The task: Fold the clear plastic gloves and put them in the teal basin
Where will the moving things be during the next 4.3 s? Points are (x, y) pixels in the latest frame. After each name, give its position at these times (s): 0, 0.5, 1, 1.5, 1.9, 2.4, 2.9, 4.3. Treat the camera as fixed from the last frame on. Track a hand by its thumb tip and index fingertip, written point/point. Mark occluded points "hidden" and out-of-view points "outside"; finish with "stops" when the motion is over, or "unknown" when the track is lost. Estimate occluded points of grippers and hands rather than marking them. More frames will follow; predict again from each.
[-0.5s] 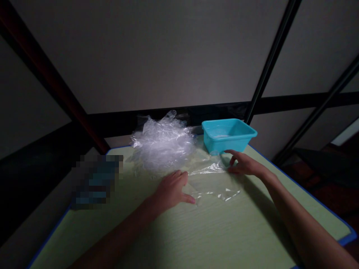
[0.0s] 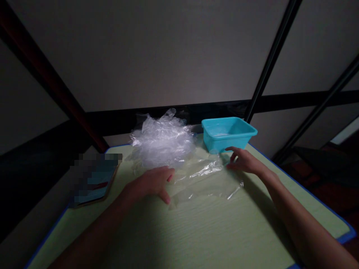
clear plastic glove: (205, 180) (205, 180) (208, 182) (211, 179) (213, 185) (211, 192) (210, 197) (215, 203)
left hand: (167, 202)/(168, 183) (213, 202)/(217, 182) (212, 218)/(218, 189) (208, 217)/(217, 188) (216, 229)/(226, 197) (235, 237)/(237, 204) (231, 253)/(238, 227) unknown
right hand: (228, 165)/(225, 152) (217, 162)/(216, 162) (211, 174)/(210, 175) (238, 196)/(227, 192) (245, 176)/(236, 178) (215, 163)/(211, 163) (219, 156)/(219, 157) (219, 180)/(217, 165)

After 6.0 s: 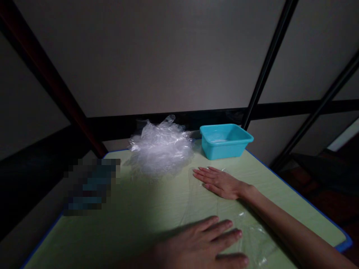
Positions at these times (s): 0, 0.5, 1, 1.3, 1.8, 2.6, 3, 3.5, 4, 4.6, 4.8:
clear plastic glove: (223, 218) (223, 217) (225, 219) (226, 220) (223, 218) (217, 206) (226, 226) (215, 219) (215, 217) stops
left hand: outside/(248, 262) (214, 228)/(218, 196) (203, 257)/(211, 214) (181, 205)/(186, 195) (177, 200)/(179, 203) (183, 241)/(191, 252) (191, 233)/(200, 225) (187, 225)/(189, 188) (192, 235)/(198, 199) (193, 233)/(200, 201) unknown
right hand: (205, 187)/(194, 176) (207, 184)/(197, 171) (207, 182)/(197, 169) (210, 180)/(203, 167) (216, 173)/(209, 168) (253, 197)/(247, 195) (271, 199)/(254, 194) (212, 186)/(204, 180) (213, 188)/(204, 170) (222, 180)/(209, 160) (230, 170)/(219, 153)

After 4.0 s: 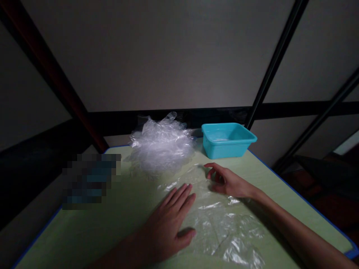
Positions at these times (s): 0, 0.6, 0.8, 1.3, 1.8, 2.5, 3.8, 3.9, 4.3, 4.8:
clear plastic glove: (213, 217) (211, 214) (212, 214) (217, 211) (220, 209) (220, 217) stops
right hand: (213, 188)/(204, 169) (222, 179)/(210, 159) (231, 170)/(221, 153) (222, 174)/(215, 172) (222, 170)/(217, 169) (217, 176)/(205, 169) (213, 170)/(206, 165) (212, 172)/(206, 167) (214, 170)/(207, 163) (218, 170)/(214, 164)

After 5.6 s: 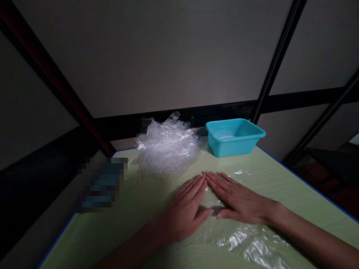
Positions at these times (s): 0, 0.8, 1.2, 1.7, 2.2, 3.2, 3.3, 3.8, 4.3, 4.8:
clear plastic glove: (227, 220) (222, 219) (226, 219) (225, 204) (228, 207) (232, 204) (232, 204) (225, 200) stops
left hand: (208, 211)/(209, 181) (195, 220)/(194, 185) (196, 225)/(195, 182) (200, 207)/(201, 174) (215, 230)/(223, 200) (217, 232)/(233, 211) (221, 242)/(238, 219) (226, 257)/(239, 235) (224, 265)/(243, 234) (218, 241)/(231, 218)
right hand: (218, 221)/(205, 180) (226, 215)/(215, 178) (238, 202)/(226, 174) (232, 190)/(223, 162) (251, 231)/(221, 175) (296, 254)/(266, 238) (291, 245)/(263, 225) (242, 181)/(229, 167) (236, 182)/(231, 172) (240, 173)/(232, 165)

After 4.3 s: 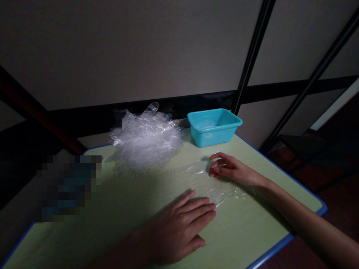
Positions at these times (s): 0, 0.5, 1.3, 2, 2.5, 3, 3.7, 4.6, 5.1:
clear plastic glove: (205, 188) (204, 190) (207, 206) (206, 211) (211, 211) (212, 211) (212, 213) (212, 219) (213, 220)
left hand: (202, 246)/(220, 216) (197, 226)/(208, 204) (218, 258)/(230, 240) (200, 243)/(208, 195) (215, 266)/(230, 247) (178, 186)/(183, 172) (179, 176)/(202, 179) (175, 172)/(201, 185) (178, 172)/(201, 186)
right hand: (214, 170)/(210, 162) (219, 161)/(212, 154) (210, 180)/(196, 170) (216, 171)/(204, 166) (209, 186)/(195, 176) (218, 165)/(208, 158) (211, 172)/(218, 186) (267, 259)/(251, 267) (254, 229)/(237, 226)

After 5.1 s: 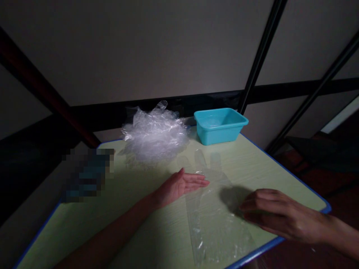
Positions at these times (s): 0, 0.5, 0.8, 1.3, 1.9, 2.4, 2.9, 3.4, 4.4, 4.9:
clear plastic glove: (216, 211) (215, 211) (212, 205) (211, 174) (203, 167) (201, 170) (202, 170) (201, 169) stops
left hand: (185, 165)/(206, 179) (186, 167)/(205, 179) (186, 165)/(205, 180) (196, 186)/(207, 181) (189, 168)/(199, 170) (183, 165)/(189, 159) (190, 174)/(179, 148) (196, 189)/(200, 163) unknown
right hand: (255, 220)/(239, 217) (266, 251)/(243, 251) (251, 210)/(241, 212) (238, 173)/(233, 172) (217, 173)/(216, 178) (218, 168)/(214, 154) (221, 169)/(218, 153) (219, 183)/(209, 160) (219, 202)/(206, 170) unknown

